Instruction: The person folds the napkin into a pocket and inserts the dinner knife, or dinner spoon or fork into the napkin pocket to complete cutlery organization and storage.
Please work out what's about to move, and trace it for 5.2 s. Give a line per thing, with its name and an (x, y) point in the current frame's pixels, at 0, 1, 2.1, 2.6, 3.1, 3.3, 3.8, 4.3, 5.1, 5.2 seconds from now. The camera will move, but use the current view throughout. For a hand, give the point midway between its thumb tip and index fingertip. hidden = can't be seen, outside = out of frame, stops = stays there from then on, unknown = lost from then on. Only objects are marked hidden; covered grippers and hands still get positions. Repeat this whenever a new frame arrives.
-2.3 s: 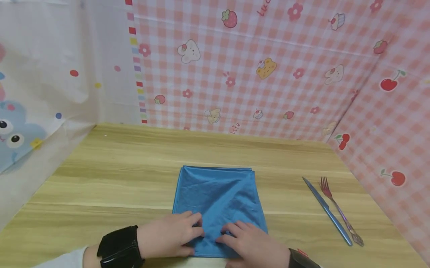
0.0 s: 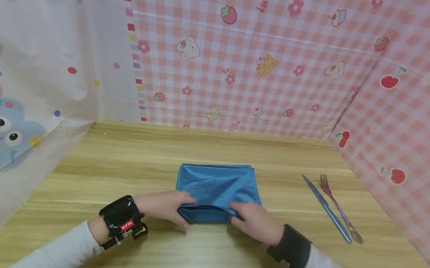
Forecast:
left hand: (193, 212) (181, 207) (180, 190) (180, 191) (182, 190) (181, 189) (180, 188) (179, 185) (185, 188) (185, 189)
right hand: (229, 215) (251, 208) (247, 190) (250, 194) (247, 190) (248, 191) (248, 191) (250, 190) (244, 195) (244, 196)

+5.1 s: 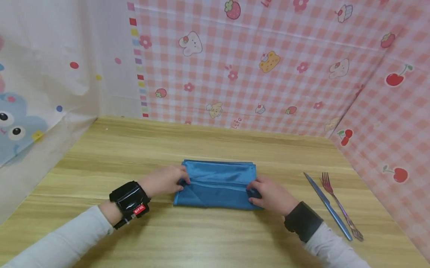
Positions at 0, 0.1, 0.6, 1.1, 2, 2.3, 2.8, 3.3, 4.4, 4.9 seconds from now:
blue cloth napkin: (219, 185) (219, 185) (219, 185) (219, 186) (219, 184) (221, 190) (222, 202) stops
left hand: (187, 185) (187, 186) (194, 191) (190, 158) (191, 160) (191, 172) (189, 204) (188, 209) (195, 208) (195, 209)
right hand: (246, 193) (246, 194) (239, 198) (246, 168) (244, 166) (250, 177) (251, 206) (250, 213) (231, 219) (243, 216)

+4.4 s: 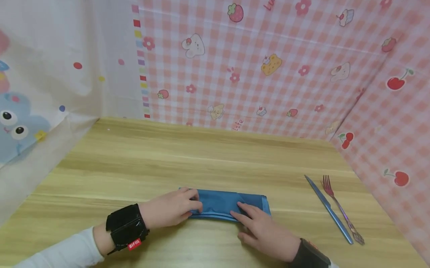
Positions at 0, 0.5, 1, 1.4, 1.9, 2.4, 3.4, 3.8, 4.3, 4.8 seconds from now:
left hand: (196, 209) (196, 210) (196, 212) (206, 217) (189, 207) (189, 201) (187, 213) (179, 211) (174, 193) (187, 205)
right hand: (232, 221) (244, 217) (239, 216) (220, 220) (242, 216) (246, 204) (249, 222) (255, 220) (194, 210) (200, 190)

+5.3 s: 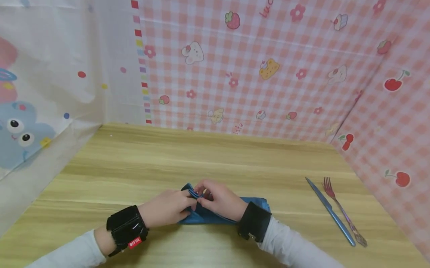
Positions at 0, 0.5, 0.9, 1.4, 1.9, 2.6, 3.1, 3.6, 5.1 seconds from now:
left hand: (191, 209) (185, 210) (184, 210) (187, 212) (186, 209) (184, 209) (185, 208) (189, 215) (184, 217)
right hand: (195, 194) (193, 209) (191, 209) (192, 213) (192, 217) (194, 217) (224, 220) (215, 215) (244, 224)

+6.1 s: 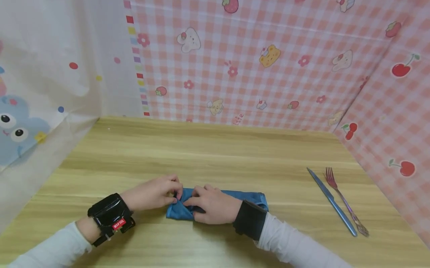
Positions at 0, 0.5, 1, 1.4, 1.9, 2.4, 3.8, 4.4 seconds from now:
left hand: (179, 198) (182, 199) (188, 209) (190, 211) (192, 207) (197, 187) (192, 204) (192, 202)
right hand: (188, 208) (194, 211) (216, 210) (237, 222) (239, 213) (237, 189) (257, 211) (253, 209)

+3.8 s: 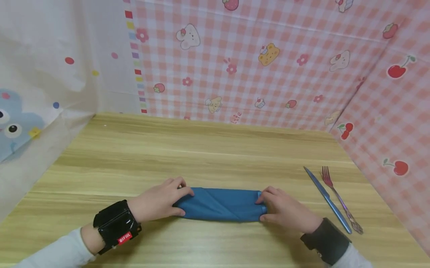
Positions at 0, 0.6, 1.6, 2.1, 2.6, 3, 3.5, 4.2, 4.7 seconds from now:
blue cloth napkin: (218, 205) (218, 203) (213, 207) (213, 207) (213, 205) (211, 205) (213, 206) (213, 208) (211, 212)
left hand: (190, 202) (190, 200) (197, 196) (206, 164) (204, 160) (207, 172) (217, 167) (220, 171) (250, 168)
right hand: (256, 209) (251, 207) (226, 188) (226, 172) (225, 165) (208, 211) (200, 246) (203, 249) (274, 189)

